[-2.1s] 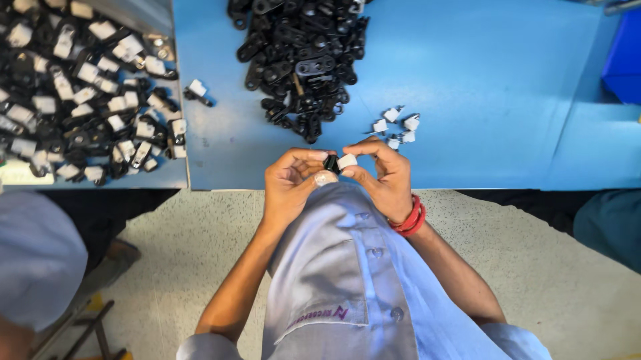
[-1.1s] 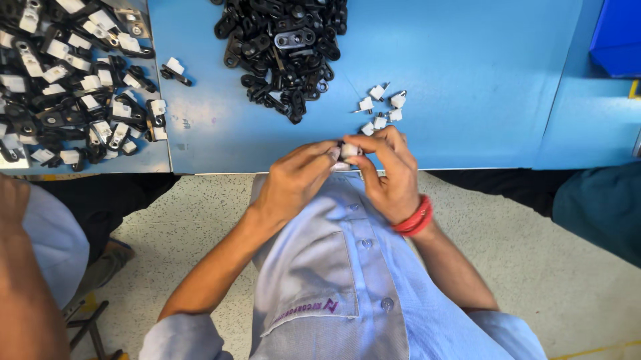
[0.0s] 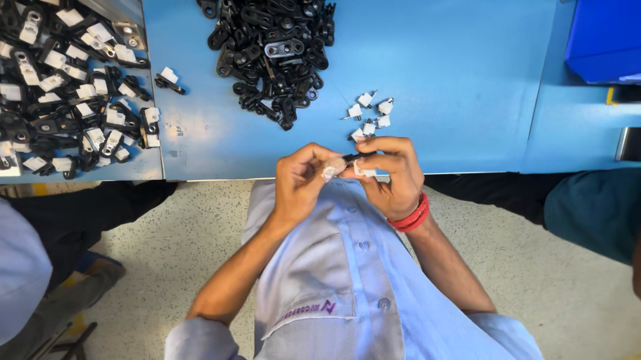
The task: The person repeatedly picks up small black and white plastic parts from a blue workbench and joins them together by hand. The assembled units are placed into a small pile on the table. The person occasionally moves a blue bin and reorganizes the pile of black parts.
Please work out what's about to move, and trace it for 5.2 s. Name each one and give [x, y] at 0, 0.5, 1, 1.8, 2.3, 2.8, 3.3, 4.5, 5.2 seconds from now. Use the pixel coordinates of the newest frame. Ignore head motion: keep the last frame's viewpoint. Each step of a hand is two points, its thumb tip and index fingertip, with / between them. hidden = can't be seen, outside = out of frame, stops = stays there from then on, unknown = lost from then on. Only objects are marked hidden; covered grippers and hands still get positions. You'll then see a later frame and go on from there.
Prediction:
black plastic link: [349, 160] [353, 164] [366, 160] [382, 148] [345, 137] [145, 87] stops
white plastic block with spring: [364, 168] [368, 185] [375, 180] [384, 168] [342, 129] [146, 73] stops
black plastic link: hidden hidden hidden hidden hidden hidden [302, 146] [334, 202] [338, 177]
white plastic block with spring: [358, 135] [358, 135] [358, 135] [358, 135] [358, 135] [386, 156] [375, 152] [355, 190] [347, 174]
left hand: [335, 164]/[338, 161] [330, 160]/[330, 158] [333, 165]/[341, 158] [348, 166]/[354, 155] [296, 151]/[299, 128] [229, 138]/[223, 116] [307, 152]/[300, 131] [329, 180]/[329, 189] [330, 187]/[325, 170]
right hand: [347, 170]/[367, 162] [334, 197]/[351, 172] [339, 196]/[358, 172] [347, 185]/[371, 162] [381, 148]/[389, 121] [379, 168]/[389, 149] [374, 158]/[371, 140] [357, 195]/[346, 190] [345, 193]/[346, 161]

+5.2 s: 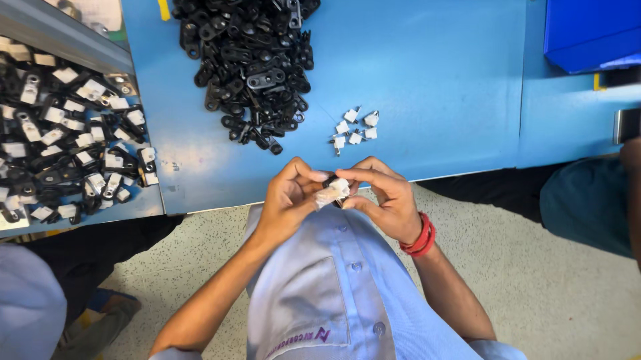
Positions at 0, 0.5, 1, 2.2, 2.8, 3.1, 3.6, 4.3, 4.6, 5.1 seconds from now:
black plastic link: [335, 188] [343, 182] [346, 193] [356, 171] [206, 142] hidden hidden hidden hidden hidden
white plastic block with spring: [340, 187] [350, 188] [367, 198] [360, 188] [203, 129] hidden hidden hidden hidden hidden
black plastic link: hidden hidden hidden hidden hidden hidden [298, 156] [338, 195] [324, 165] [333, 173]
white plastic block with spring: [339, 142] [339, 142] [339, 142] [339, 142] [339, 142] [337, 155] [326, 170] [335, 197] [332, 177] [337, 183]
left hand: [328, 197]/[321, 182] [324, 202]/[329, 194] [331, 191]/[336, 194] [341, 186]/[347, 164] [202, 156]/[189, 144] [185, 161]/[169, 144] [302, 166]/[298, 154] [327, 189]/[321, 180] [323, 181]/[318, 165] [319, 180]/[324, 175]
right hand: [342, 202]/[339, 173] [342, 198]/[361, 182] [354, 193]/[367, 187] [343, 210]/[365, 178] [345, 165]/[349, 135] [340, 162]/[345, 148] [329, 170]/[330, 157] [344, 186]/[331, 170] [337, 177]/[334, 153] [337, 182]/[352, 171]

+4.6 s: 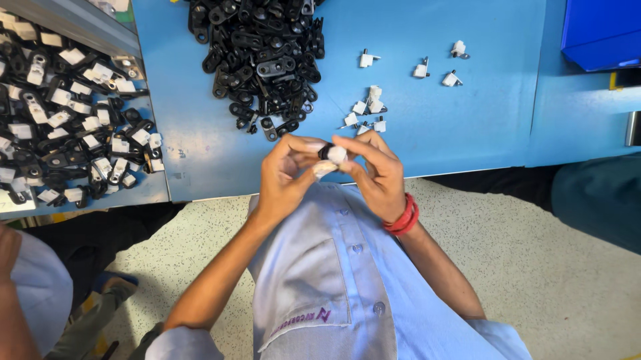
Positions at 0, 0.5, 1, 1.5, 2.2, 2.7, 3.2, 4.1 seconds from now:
black plastic link: [327, 153] [336, 162] [339, 164] [334, 178] [338, 169] [341, 166] [351, 161] hidden
white plastic block with spring: [338, 154] [343, 165] [353, 168] [338, 196] [338, 189] [341, 186] [352, 179] hidden
left hand: [326, 169]/[321, 153] [321, 170]/[327, 164] [320, 163]/[330, 165] [323, 165]/[327, 169] [324, 170]/[331, 164] [326, 170]/[336, 160] [339, 174]/[345, 151] [150, 145]/[125, 118]
right hand: [339, 166]/[337, 141] [340, 171]/[355, 159] [352, 168]/[364, 159] [330, 205]/[340, 180] [331, 203]/[345, 178] [333, 200]/[350, 175] [339, 190]/[360, 166] [353, 89]/[351, 69]

